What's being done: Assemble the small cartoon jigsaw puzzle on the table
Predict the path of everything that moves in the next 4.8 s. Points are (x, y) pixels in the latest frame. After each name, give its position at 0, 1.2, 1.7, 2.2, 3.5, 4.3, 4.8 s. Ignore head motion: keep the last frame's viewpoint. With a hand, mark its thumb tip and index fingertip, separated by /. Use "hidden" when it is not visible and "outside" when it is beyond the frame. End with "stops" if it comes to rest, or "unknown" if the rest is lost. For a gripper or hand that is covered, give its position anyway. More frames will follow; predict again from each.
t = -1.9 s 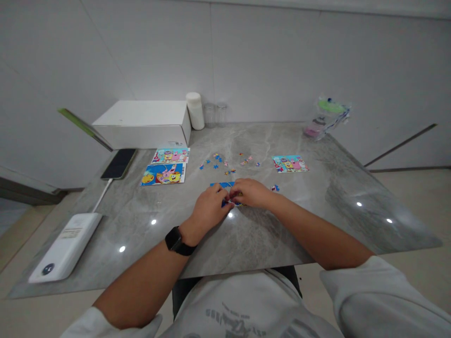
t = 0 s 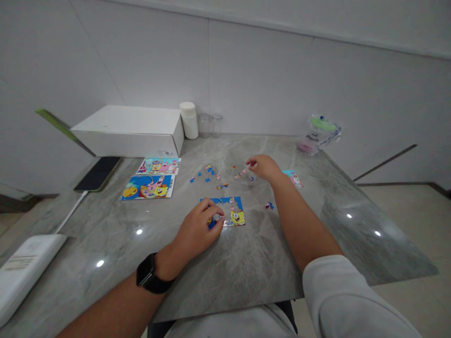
small pink patterned jigsaw piece: (249, 165) (236, 171) (231, 208) (229, 212) (229, 204) (226, 216) (229, 214)
left hand: (221, 218)/(224, 217) (221, 217)/(223, 217) (220, 230)/(224, 229) (220, 234)/(223, 233) (224, 229)/(224, 227) (226, 239)/(225, 234) (225, 232)/(227, 227)
right hand: (250, 168)/(246, 165) (237, 174)/(237, 172) (232, 210)/(231, 210) (231, 213)/(229, 215) (228, 206)/(227, 205) (229, 215)/(225, 217) (233, 214)/(230, 215)

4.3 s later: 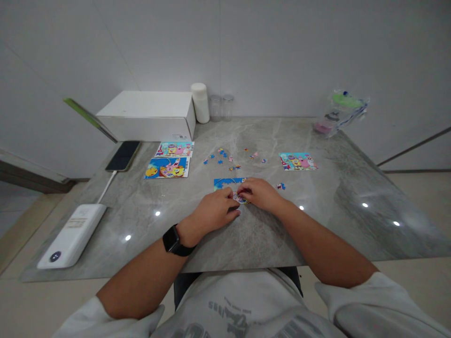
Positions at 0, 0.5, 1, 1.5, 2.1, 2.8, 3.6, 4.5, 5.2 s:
left hand: (239, 213)/(238, 210) (238, 207)/(240, 204) (233, 200)/(233, 194) (238, 208)/(241, 200) (239, 210)/(241, 202) (239, 208)/(239, 205) (239, 211)/(239, 210) stops

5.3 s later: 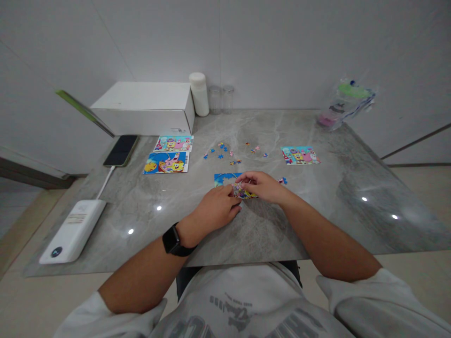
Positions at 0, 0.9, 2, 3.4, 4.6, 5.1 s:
small pink patterned jigsaw piece: (237, 183) (255, 172) (264, 170) stops
pale pink jigsaw piece: (257, 148) (257, 148) (259, 147) (250, 180) (258, 148) (265, 144)
left hand: (240, 208)/(241, 204) (241, 212)/(240, 205) (237, 198)/(236, 199) (249, 219)/(257, 204) (248, 219)/(255, 207) (248, 213)/(250, 208)
right hand: (241, 186)/(234, 185) (255, 173)/(252, 172) (259, 147)/(258, 146) (251, 184)/(250, 185) (263, 152)/(261, 153) (266, 144)/(264, 144)

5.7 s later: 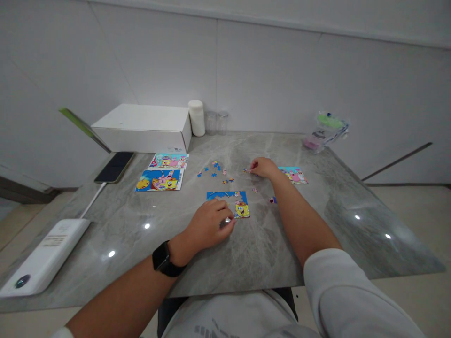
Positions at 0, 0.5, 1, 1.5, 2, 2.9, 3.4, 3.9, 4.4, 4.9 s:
pink and white jigsaw piece: (248, 171) (232, 188) (231, 182) (241, 192) (235, 197) (238, 203) stops
left hand: (234, 221)/(232, 221) (226, 213)/(227, 209) (230, 198)/(225, 187) (237, 195)/(236, 192) (231, 196)/(234, 195) (234, 206)/(231, 203) (233, 210)/(234, 206) (234, 210)/(237, 207) (221, 197)/(224, 191) (219, 195)/(220, 193)
right hand: (252, 172)/(252, 170) (232, 192)/(231, 189) (231, 190)/(229, 183) (239, 197)/(239, 190) (234, 201)/(236, 196) (245, 204)/(240, 204) (243, 206)/(239, 204) (243, 206)/(238, 204) (262, 177)/(263, 170) (249, 170)/(246, 168)

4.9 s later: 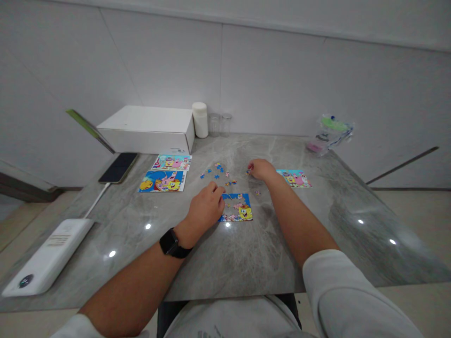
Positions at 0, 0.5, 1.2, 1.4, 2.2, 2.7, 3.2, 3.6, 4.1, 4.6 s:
multicolored jigsaw piece: (218, 164) (218, 164) (218, 164) (218, 164) (218, 164) (218, 164) (218, 162) (230, 160) (241, 197) (238, 204)
left hand: (221, 197)/(223, 195) (218, 196)/(220, 192) (213, 192)/(215, 189) (213, 193)/(216, 189) (225, 204)/(226, 204) (223, 202)/(223, 205) (224, 201)/(223, 201) (224, 200)/(224, 199) (239, 233)/(235, 230) (236, 238)/(235, 230)
right hand: (251, 172)/(248, 170) (248, 178)/(244, 177) (233, 171)/(231, 168) (230, 173)/(224, 172) (233, 174)/(231, 173) (235, 170)/(234, 169) (220, 163)/(218, 164) (231, 162)/(228, 161) (240, 200)/(239, 198) (238, 207)/(237, 207)

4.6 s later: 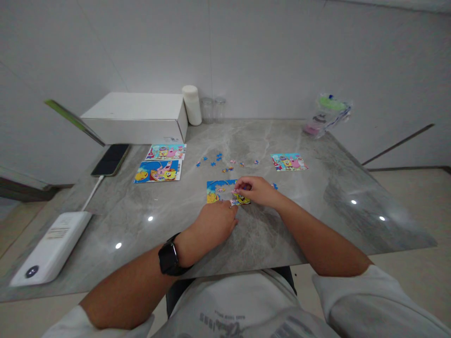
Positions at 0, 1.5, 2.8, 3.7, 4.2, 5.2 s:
small pink patterned jigsaw piece: hidden (254, 178) (256, 178) (227, 188) (225, 189) (228, 192)
right hand: (236, 192)/(235, 192) (236, 198)/(235, 197) (258, 181)/(255, 180) (233, 195)/(227, 194) stops

